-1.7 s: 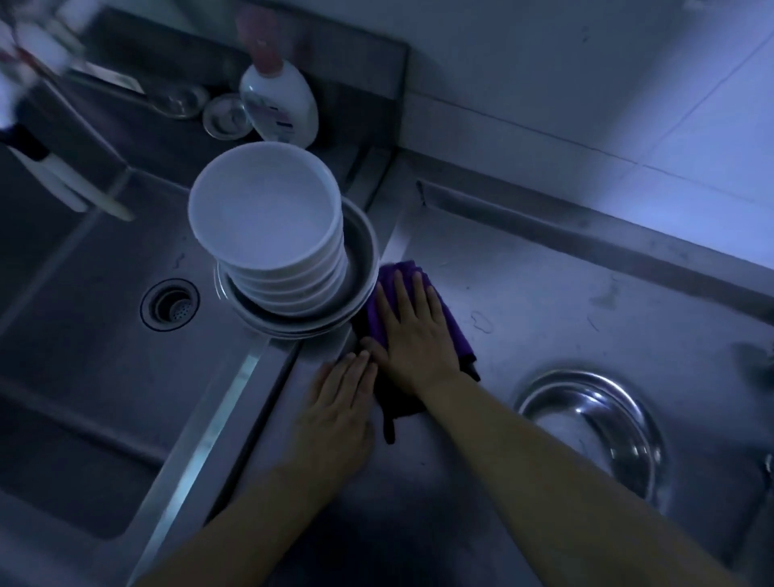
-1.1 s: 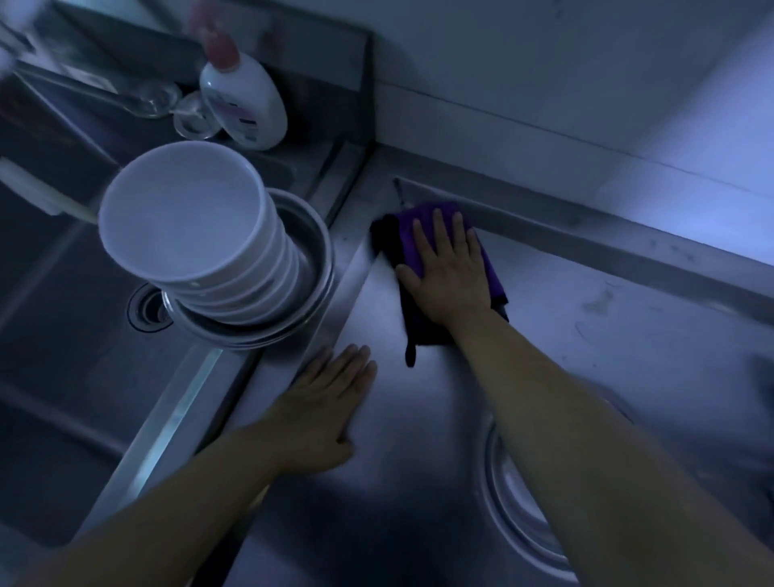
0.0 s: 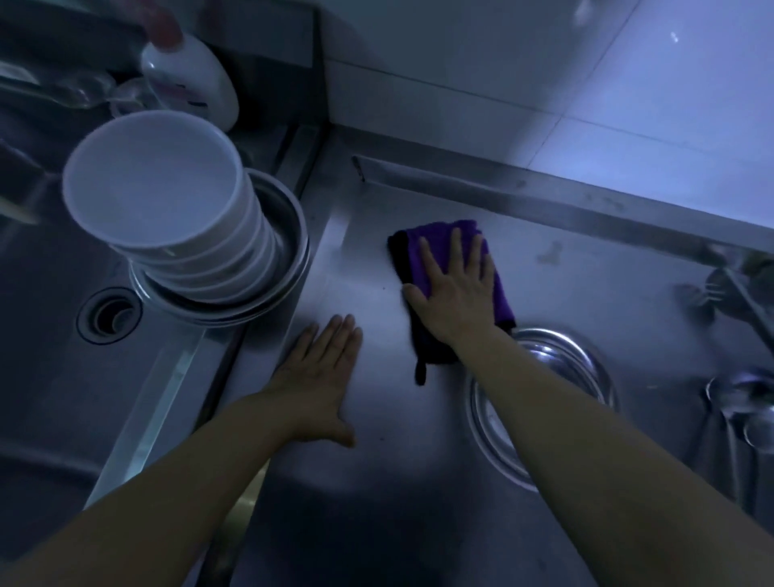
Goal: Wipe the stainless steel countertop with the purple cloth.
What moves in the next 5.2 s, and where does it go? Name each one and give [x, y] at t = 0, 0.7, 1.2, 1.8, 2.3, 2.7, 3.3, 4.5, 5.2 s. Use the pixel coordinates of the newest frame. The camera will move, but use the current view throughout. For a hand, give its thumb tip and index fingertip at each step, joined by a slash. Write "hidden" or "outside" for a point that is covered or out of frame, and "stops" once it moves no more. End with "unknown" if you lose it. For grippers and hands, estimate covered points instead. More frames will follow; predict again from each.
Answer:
purple cloth: [451, 290] [411, 405] [439, 326] [498, 482] [416, 508] [318, 536] [555, 586] [409, 480] [409, 480]
left hand: [364, 439]/[358, 321] [307, 523]/[291, 405] [310, 521]/[288, 406] outside/[252, 485] outside/[115, 546] outside/[125, 573] outside [192, 372]/[147, 329] [122, 246]/[148, 235]
right hand: [406, 284]/[425, 237] [369, 439]/[365, 373] [382, 338]/[403, 287] [445, 517]/[474, 453] [328, 572]/[363, 498] outside/[237, 557] outside/[561, 570] [335, 396]/[328, 371] [282, 212]/[284, 226]

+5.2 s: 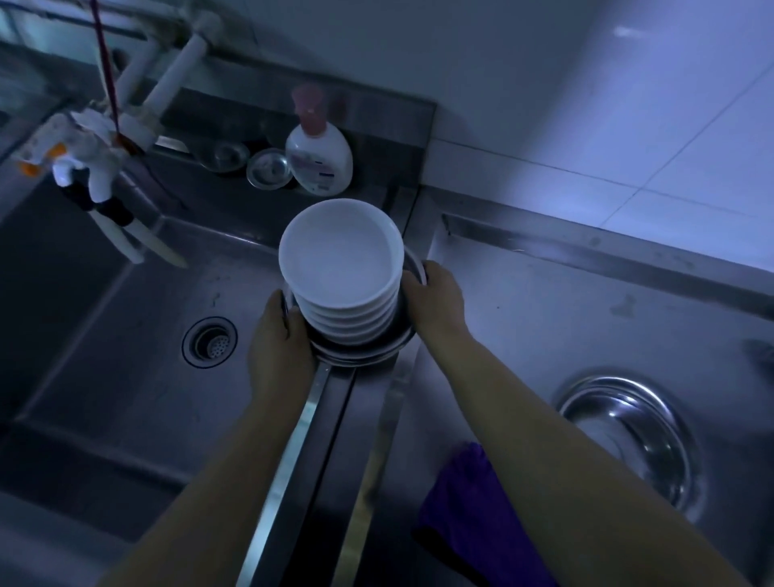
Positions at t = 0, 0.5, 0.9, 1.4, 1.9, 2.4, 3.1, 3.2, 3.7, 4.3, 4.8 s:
purple cloth: [484, 520] [484, 520] [484, 520] [484, 520] [484, 520] [496, 536] [538, 356] [549, 331] [643, 339] [547, 282] [653, 312]
stack of white bowls in steel basins: [348, 284] [404, 276] [472, 273] [488, 268] [490, 248] stops
left hand: [293, 301]/[307, 291] [343, 286]/[361, 282] [411, 270]/[414, 275] [432, 257]/[433, 262] [434, 238]/[436, 248] [438, 347]/[440, 322] [515, 393]/[509, 359] [530, 413]/[527, 373] [588, 399]/[571, 355] [567, 388]/[569, 348] [571, 388]/[570, 348]
right hand: [407, 272]/[405, 283] [468, 278]/[458, 287] [527, 285]/[518, 295] [535, 282]/[524, 292] [532, 263]/[525, 274] [468, 528]/[458, 481] [542, 328]/[559, 296] [551, 303]/[567, 272] [670, 317]/[703, 290] [555, 274]/[581, 231] [672, 298]/[710, 262]

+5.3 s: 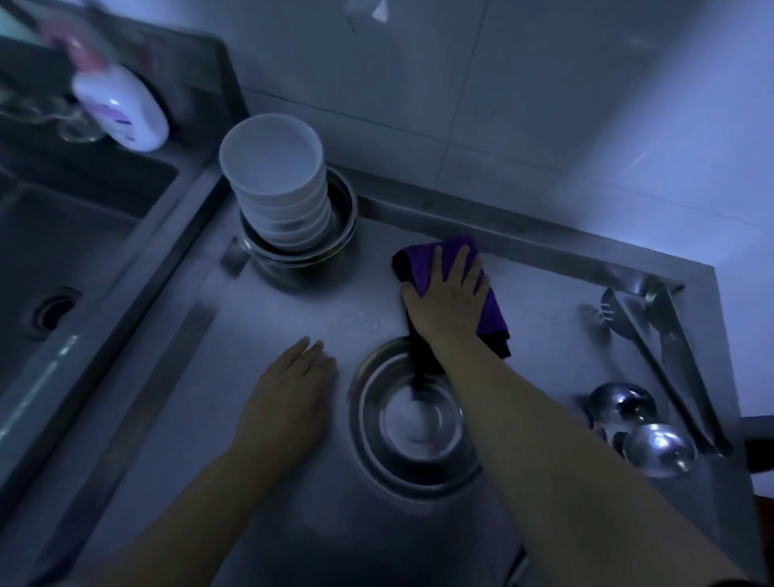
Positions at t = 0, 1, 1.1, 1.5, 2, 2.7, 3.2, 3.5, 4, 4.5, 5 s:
purple cloth: [452, 300] [263, 556] [314, 558] outside outside [487, 569] [485, 568] [482, 498] [449, 448] [450, 409] [424, 404]
left hand: [310, 406]/[323, 367] [137, 558]/[131, 497] [152, 576]/[148, 512] outside/[92, 574] outside/[134, 585] [354, 578]/[354, 507] [399, 531]/[384, 501] [389, 533]/[381, 485] [383, 539]/[386, 486] [400, 509]/[387, 494] [396, 498]/[386, 496]
right hand: [407, 282]/[443, 245] outside/[201, 523] outside/[258, 516] outside/[356, 526] outside [443, 542]/[494, 498] [442, 580]/[454, 517] [460, 494]/[453, 451] [395, 448]/[392, 437] [435, 407]/[428, 400] [400, 410]/[389, 388]

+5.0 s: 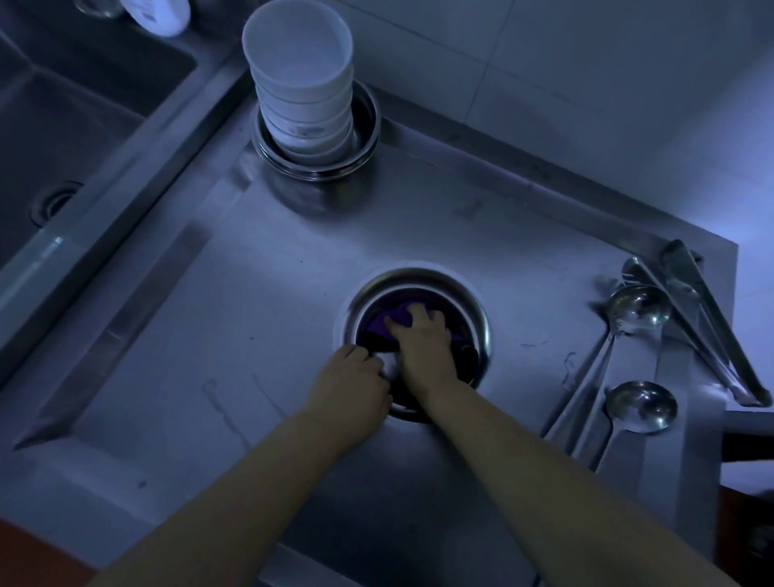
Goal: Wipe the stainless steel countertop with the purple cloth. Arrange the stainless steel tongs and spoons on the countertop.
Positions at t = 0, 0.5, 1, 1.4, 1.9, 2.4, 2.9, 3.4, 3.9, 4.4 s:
purple cloth: [417, 341] [455, 345] [413, 339] [435, 370] [478, 417] [473, 542] stops
stainless steel tongs: [701, 324] [701, 324] [701, 324] [701, 324] [701, 324] [701, 324] [691, 316] [724, 317] [338, 316] [181, 346]
left hand: [378, 414]/[369, 411] [395, 383]/[387, 379] [377, 421]/[370, 417] [387, 379]/[380, 377] [390, 398]/[383, 396] [439, 457]/[447, 437] [583, 424]/[592, 398] [608, 433]/[617, 403] [352, 365]/[340, 383] [131, 354]/[133, 375]
right hand: [393, 340]/[386, 319] [427, 343]/[431, 339] [398, 330]/[392, 316] [393, 383]/[393, 375] [497, 428]/[474, 396] [618, 498]/[612, 494] [739, 381]/[743, 373] [753, 390]/[756, 395] [360, 418]/[365, 418] [256, 454]/[259, 418]

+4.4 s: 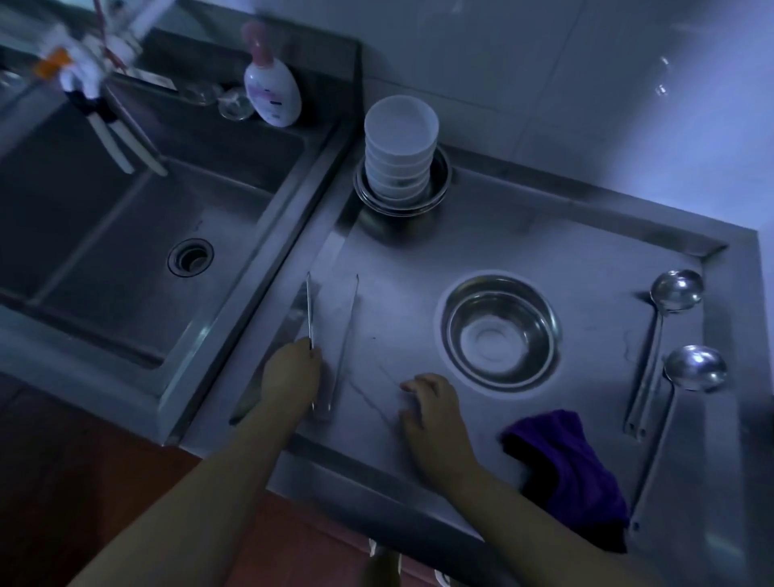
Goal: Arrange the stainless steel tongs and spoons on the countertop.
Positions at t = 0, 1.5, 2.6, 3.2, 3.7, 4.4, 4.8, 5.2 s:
purple cloth: [571, 478] [571, 478] [571, 478] [571, 478] [571, 478] [571, 478] [563, 476] [580, 401]
nested pair of steel ladles: [657, 339] [653, 340] [557, 316] [421, 334] [365, 340] [370, 337] [361, 332] [361, 332]
single steel ladle: [671, 411] [723, 399] [604, 324] [471, 356] [390, 349] [373, 337] [365, 331] [365, 331]
left hand: [311, 347]/[310, 363] [688, 410]/[647, 381] [539, 361]/[537, 366] [409, 395]/[399, 392] [343, 384]/[337, 385] [339, 393]/[343, 381] [405, 420]/[413, 393] [467, 445]/[477, 397]
right hand: [408, 410]/[404, 386] [733, 430]/[756, 439] [606, 358]/[612, 364] [473, 389]/[481, 393] [389, 371]/[393, 379] [377, 375]/[369, 365] [539, 468]/[543, 440] [546, 392]/[555, 361]

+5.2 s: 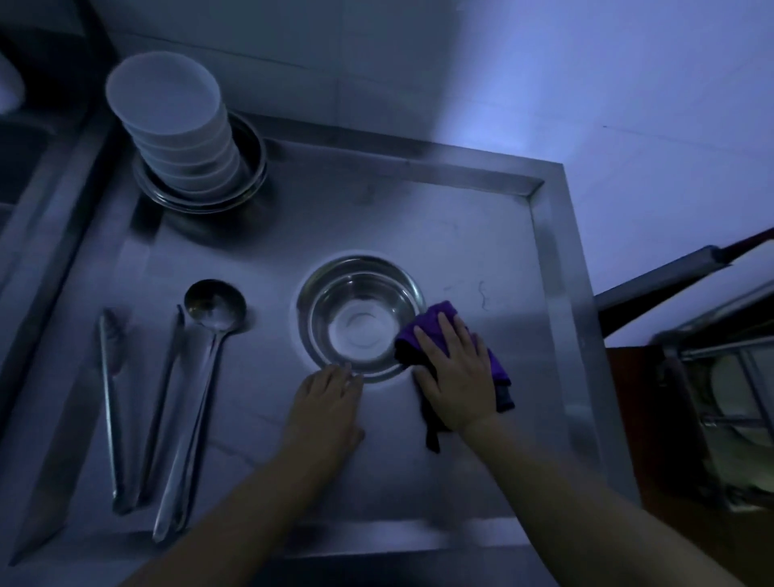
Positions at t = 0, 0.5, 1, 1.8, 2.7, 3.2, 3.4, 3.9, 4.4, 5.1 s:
purple cloth: [455, 361] [467, 375] [432, 231] [505, 349] [514, 309] [514, 393] [506, 337] [351, 436] [482, 520] [390, 534]
left hand: [347, 457]/[350, 398] [410, 378]/[401, 359] [448, 336]/[421, 322] [458, 331]/[423, 319] [452, 333]/[421, 318] [440, 363]/[423, 339] [390, 439]/[368, 409] outside/[273, 559] outside/[333, 563] outside
right hand: [418, 368]/[421, 333] [432, 371]/[433, 341] [414, 240]/[400, 216] [491, 368]/[478, 328] [499, 326]/[492, 287] [506, 420]/[485, 384] [482, 351]/[475, 316] [324, 471]/[300, 430] [468, 564]/[437, 529] outside/[343, 533]

